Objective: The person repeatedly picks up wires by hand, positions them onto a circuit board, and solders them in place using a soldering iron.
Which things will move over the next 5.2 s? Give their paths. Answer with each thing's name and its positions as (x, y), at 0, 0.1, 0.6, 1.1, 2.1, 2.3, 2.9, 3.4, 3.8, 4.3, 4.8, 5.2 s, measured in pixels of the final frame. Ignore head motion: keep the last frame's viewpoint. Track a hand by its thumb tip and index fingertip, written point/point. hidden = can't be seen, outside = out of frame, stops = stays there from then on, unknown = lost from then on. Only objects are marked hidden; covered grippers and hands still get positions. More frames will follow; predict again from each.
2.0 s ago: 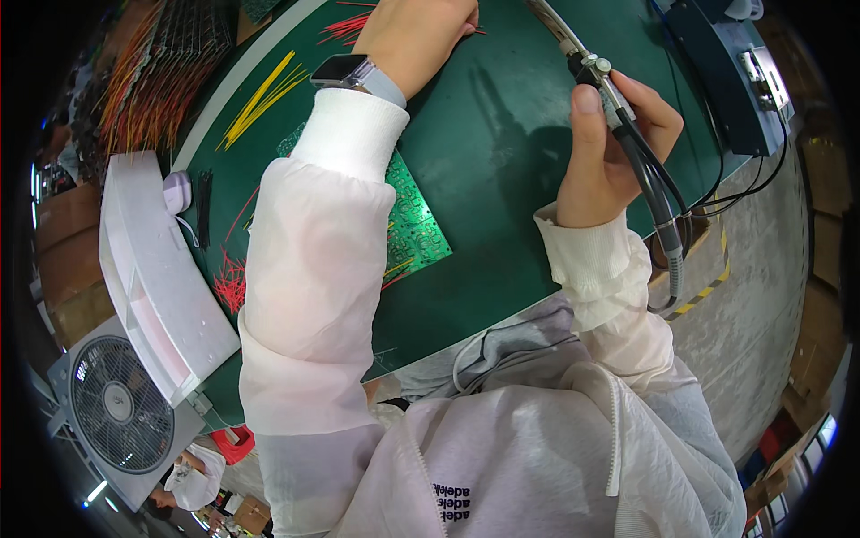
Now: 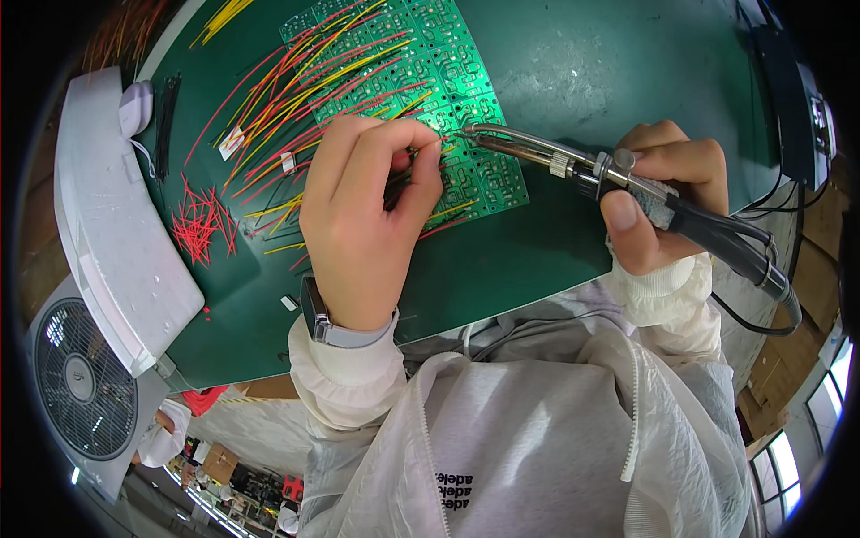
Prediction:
soldering iron with solder feed tube: (637, 192) (637, 192) (684, 173) (735, 122) (741, 121) (741, 122) (769, 136) (747, 126) (691, 167) (660, 214) (650, 212) (645, 214)
long red wire: (411, 151) (410, 151) (410, 155) (393, 125) stops
long red wire: hidden hidden hidden hidden outside outside (558, 17) (371, 179) (388, 176) (409, 178) stops
left hand: (422, 150)/(420, 142) (420, 151)/(422, 141) (422, 154)/(421, 142) (414, 120)/(413, 105) outside outside (579, 112)/(588, 105) (414, 183)/(411, 165) (410, 169)/(406, 157) (435, 176)/(431, 162) (431, 167)/(432, 159) (431, 165)/(428, 160)
right hand: (589, 202)/(634, 158) (590, 202)/(635, 158) (682, 190)/(698, 143) (714, 122)/(746, 111) (724, 111)/(757, 114) (725, 111)/(756, 114) (760, 122)/(771, 126) (741, 113)/(758, 118) (654, 155)/(698, 136) (621, 225)/(661, 180) (606, 223)/(652, 179) (602, 225)/(643, 183)

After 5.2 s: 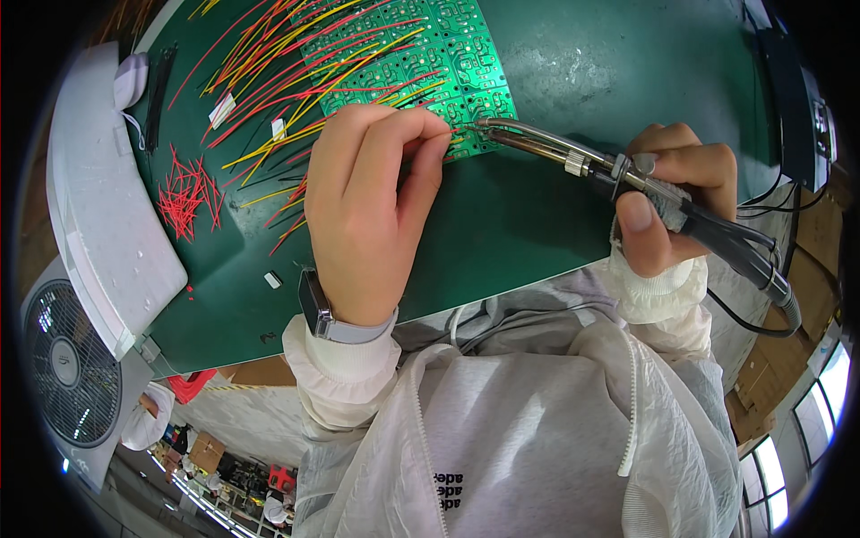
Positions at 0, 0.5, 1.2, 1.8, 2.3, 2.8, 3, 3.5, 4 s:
soldering iron with solder feed tube: (652, 194) (647, 195) (691, 154) (690, 151) outside (644, 4) outside stops
long red wire: (406, 151) (407, 151) (397, 171) (388, 190) stops
short red wire: hidden hidden hidden (217, 196) outside outside outside outside hidden
left hand: (428, 137)/(425, 130) (425, 136)/(426, 127) (452, 174)/(452, 156) (217, 202)/(211, 200) outside outside outside outside unknown
right hand: (607, 203)/(650, 162) (601, 210)/(646, 161) (678, 168)/(701, 133) (669, 151)/(698, 128) outside outside outside outside outside

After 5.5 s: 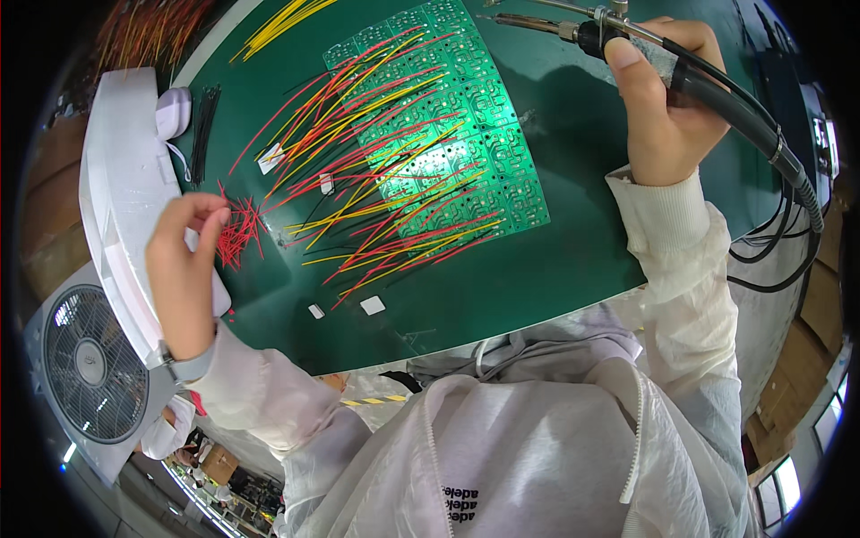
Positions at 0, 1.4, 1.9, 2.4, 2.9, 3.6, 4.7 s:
soldering iron with solder feed tube: (645, 56) (668, 116) (658, 123) (652, 120) (646, 116) (688, 107) (668, 106)
short red wire: (224, 202) (464, 74) (451, 77) (449, 79) (448, 79) (442, 83) (453, 80)
left hand: (220, 214)/(217, 205) (456, 80)/(458, 74) (454, 83)/(447, 71) (455, 83)/(448, 71) (454, 84)/(447, 70) (468, 82)/(459, 70) (262, 235)/(259, 235)
right hand: (614, 41)/(642, 39) (637, 100)/(661, 92) (622, 115)/(652, 98) unknown

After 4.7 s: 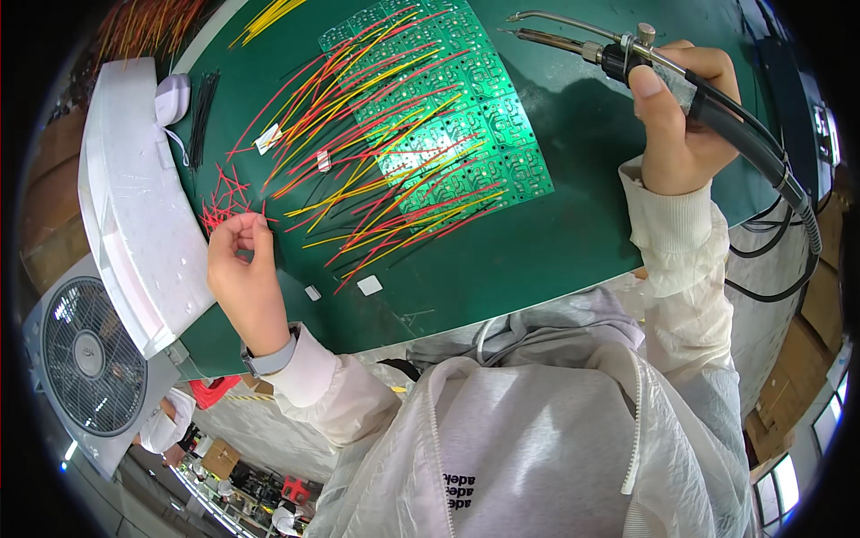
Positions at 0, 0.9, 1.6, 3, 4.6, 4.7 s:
soldering iron with solder feed tube: (666, 81) (667, 91) (674, 149) (665, 145) stops
short red wire: (261, 215) (248, 213) (458, 104) stops
left hand: (258, 220)/(255, 220) (234, 201)/(232, 198) (456, 103)/(451, 93) (469, 103)/(464, 96) stops
right hand: (634, 66)/(660, 65) (635, 79)/(662, 71) (643, 140)/(672, 123) (629, 138)/(657, 119) (621, 143)/(656, 117) (621, 143)/(657, 117)

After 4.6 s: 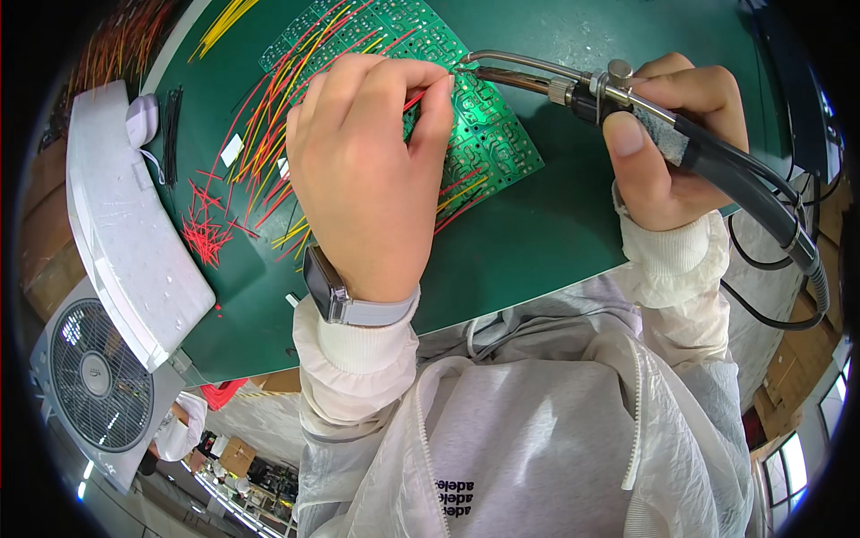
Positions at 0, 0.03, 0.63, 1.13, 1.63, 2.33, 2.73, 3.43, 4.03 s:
soldering iron with solder feed tube: (653, 128) (652, 128) (646, 135) (651, 138) (679, 129) (702, 125) (696, 135) (680, 165) (669, 167)
left hand: (429, 83)/(420, 77) (429, 84)/(420, 77) (428, 82)/(423, 75) (430, 82)/(425, 76) (432, 84)/(424, 77) (514, 211)/(525, 196) (465, 176)/(469, 148) (435, 121)/(430, 105) (436, 123)/(431, 107)
right hand: (603, 124)/(645, 90) (603, 124)/(646, 90) (590, 134)/(643, 92) (596, 134)/(650, 92) (638, 118)/(676, 95) (672, 107)/(697, 99) (666, 121)/(691, 108) (648, 172)/(674, 133) (621, 179)/(660, 133)

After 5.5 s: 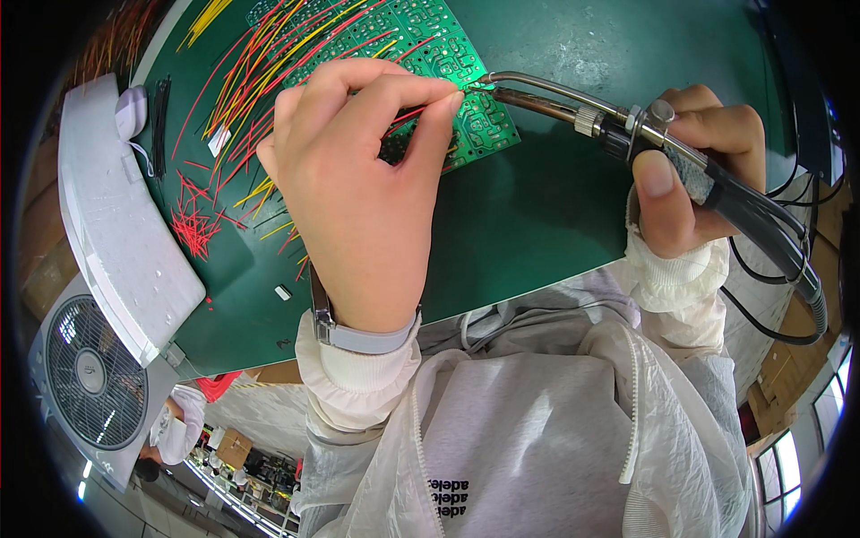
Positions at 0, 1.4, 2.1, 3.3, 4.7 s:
soldering iron with solder feed tube: (677, 160) (708, 138) (718, 117) (700, 193) (681, 196)
short red wire: (425, 109) (430, 67) stops
short red wire: hidden hidden (240, 214) (445, 134) (458, 127)
left hand: (439, 106)/(429, 87) (454, 145)/(423, 84) (234, 221)/(226, 210) (449, 126)/(449, 120) (451, 127)/(456, 119)
right hand: (641, 175)/(681, 132) (683, 132)/(708, 105) (687, 100)/(710, 93) (656, 198)/(697, 157) (636, 202)/(678, 155)

